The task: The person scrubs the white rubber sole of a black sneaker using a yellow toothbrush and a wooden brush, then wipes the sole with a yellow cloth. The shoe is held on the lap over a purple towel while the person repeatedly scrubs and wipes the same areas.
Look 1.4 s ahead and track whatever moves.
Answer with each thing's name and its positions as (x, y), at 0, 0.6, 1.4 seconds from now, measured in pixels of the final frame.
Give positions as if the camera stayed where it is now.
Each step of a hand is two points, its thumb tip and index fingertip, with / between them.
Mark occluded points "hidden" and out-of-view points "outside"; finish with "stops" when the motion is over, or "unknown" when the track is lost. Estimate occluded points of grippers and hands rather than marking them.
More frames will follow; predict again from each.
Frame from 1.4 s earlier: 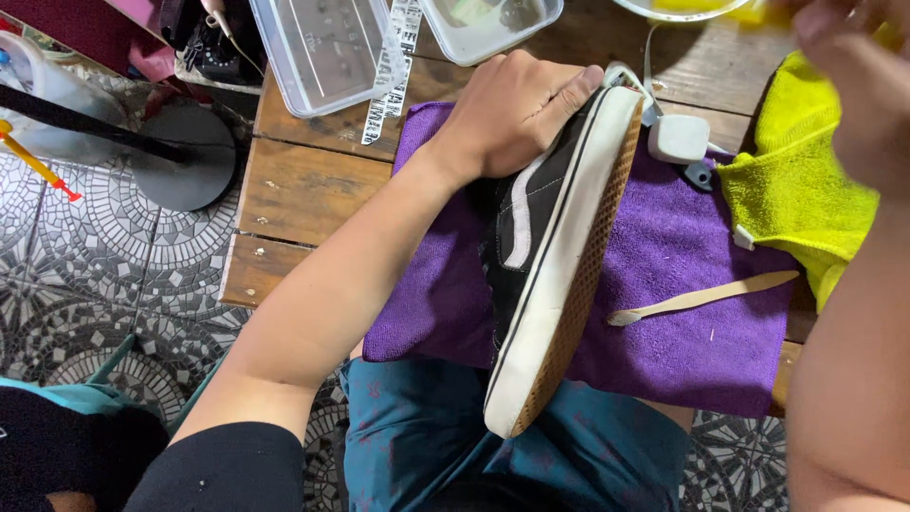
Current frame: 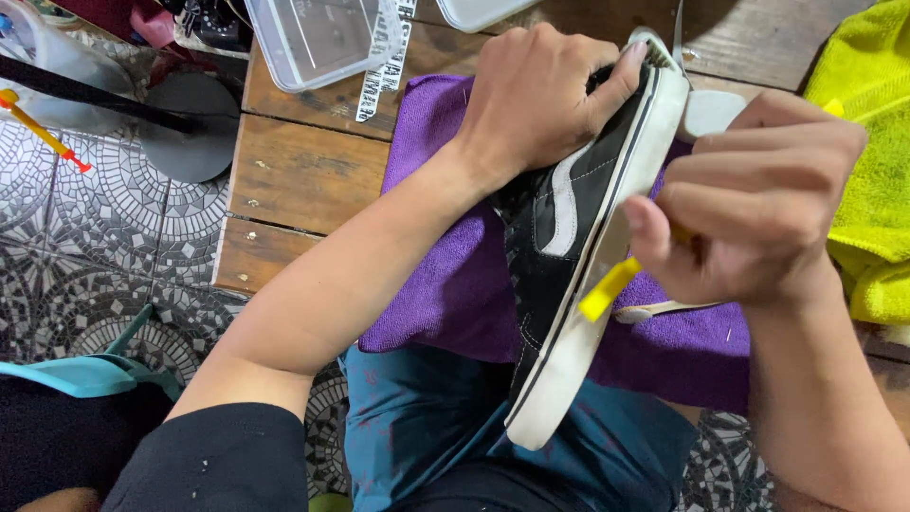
yellow toothbrush: (682, 232) (692, 244) (697, 264)
right hand: (627, 222)/(697, 263) (623, 232)/(706, 269) (614, 247)/(691, 281)

